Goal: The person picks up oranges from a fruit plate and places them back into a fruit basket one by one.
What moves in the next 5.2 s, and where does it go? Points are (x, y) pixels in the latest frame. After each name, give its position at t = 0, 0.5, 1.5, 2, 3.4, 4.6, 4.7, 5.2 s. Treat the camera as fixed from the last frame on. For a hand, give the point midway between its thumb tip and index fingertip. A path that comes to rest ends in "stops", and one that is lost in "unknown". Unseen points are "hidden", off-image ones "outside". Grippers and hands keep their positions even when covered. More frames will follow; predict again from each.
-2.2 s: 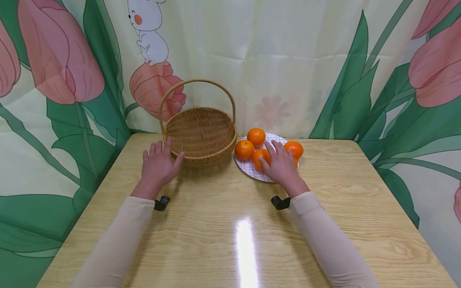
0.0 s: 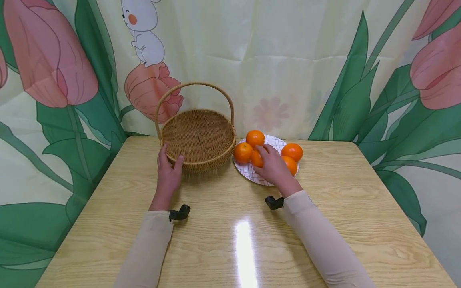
orange: (260, 158) (255, 149) (234, 135) (221, 134) (198, 145) (175, 151) stops
right hand: (257, 157) (253, 147) (234, 132) (222, 131) (206, 144) (205, 152) (204, 149) (215, 136)

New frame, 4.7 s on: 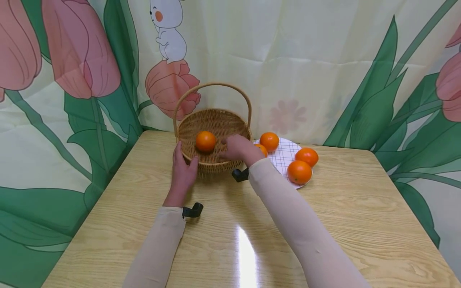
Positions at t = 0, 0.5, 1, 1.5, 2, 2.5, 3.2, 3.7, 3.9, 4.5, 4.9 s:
orange: (259, 153) (259, 153) (259, 153) (259, 153) (256, 154) (256, 154) (259, 150) (262, 146) (263, 143) (255, 134) (244, 135)
right hand: (220, 149) (232, 136) (246, 134) (260, 142) (257, 149) (254, 154) (258, 151) (262, 145) (263, 142) (255, 134) (244, 135)

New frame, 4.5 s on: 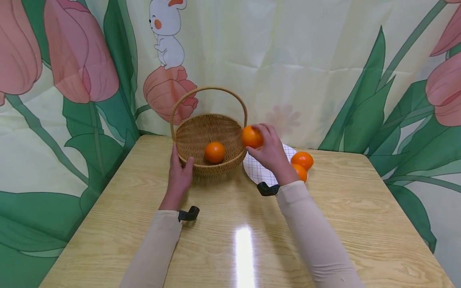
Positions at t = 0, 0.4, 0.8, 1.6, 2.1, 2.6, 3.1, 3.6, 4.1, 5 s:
orange: (252, 137) (241, 138) (233, 140) (226, 146) (223, 154) (209, 157) stops
right hand: (252, 137) (241, 138) (231, 141) (223, 146) (224, 150) (230, 147) (246, 148) (259, 153) (271, 159) (288, 169)

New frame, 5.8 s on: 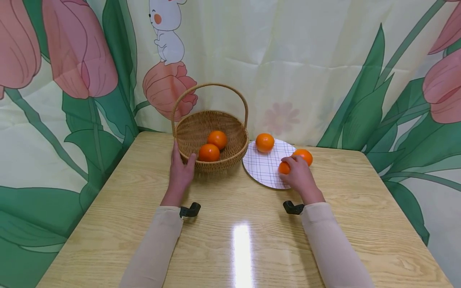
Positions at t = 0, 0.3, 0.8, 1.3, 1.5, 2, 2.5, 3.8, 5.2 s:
orange: (289, 168) (283, 165) (274, 160) (265, 150) (262, 148) (254, 139) (245, 135) (227, 140) (222, 151)
right hand: (284, 168) (279, 165) (270, 158) (263, 150) (259, 147) (252, 138) (242, 134) (225, 141) (228, 145)

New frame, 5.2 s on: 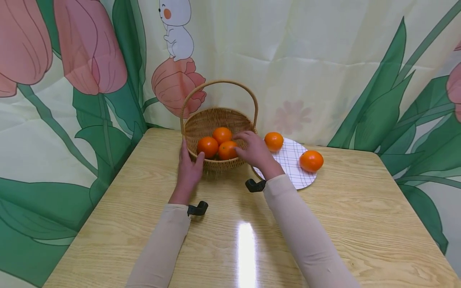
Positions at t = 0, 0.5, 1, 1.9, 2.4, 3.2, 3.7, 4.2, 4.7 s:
orange: (311, 161) (311, 161) (311, 161) (311, 161) (311, 161) (311, 159) (310, 159) (307, 159) (298, 154)
right hand: (236, 143) (245, 142) (256, 142) (279, 145) (290, 146) (306, 153) (308, 156) (306, 157) (297, 152)

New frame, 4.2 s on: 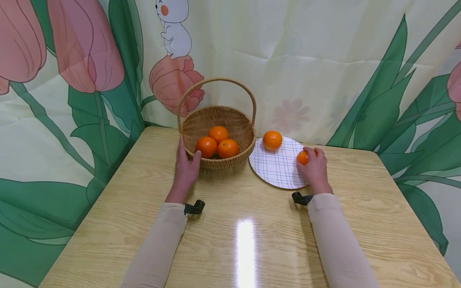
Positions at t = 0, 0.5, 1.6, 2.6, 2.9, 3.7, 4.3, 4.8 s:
orange: (306, 158) (296, 153) (276, 139) (249, 134) (242, 137) (219, 154) stops
right hand: (305, 156) (295, 151) (274, 136) (245, 135) (239, 138) (237, 141) (254, 138) (262, 136)

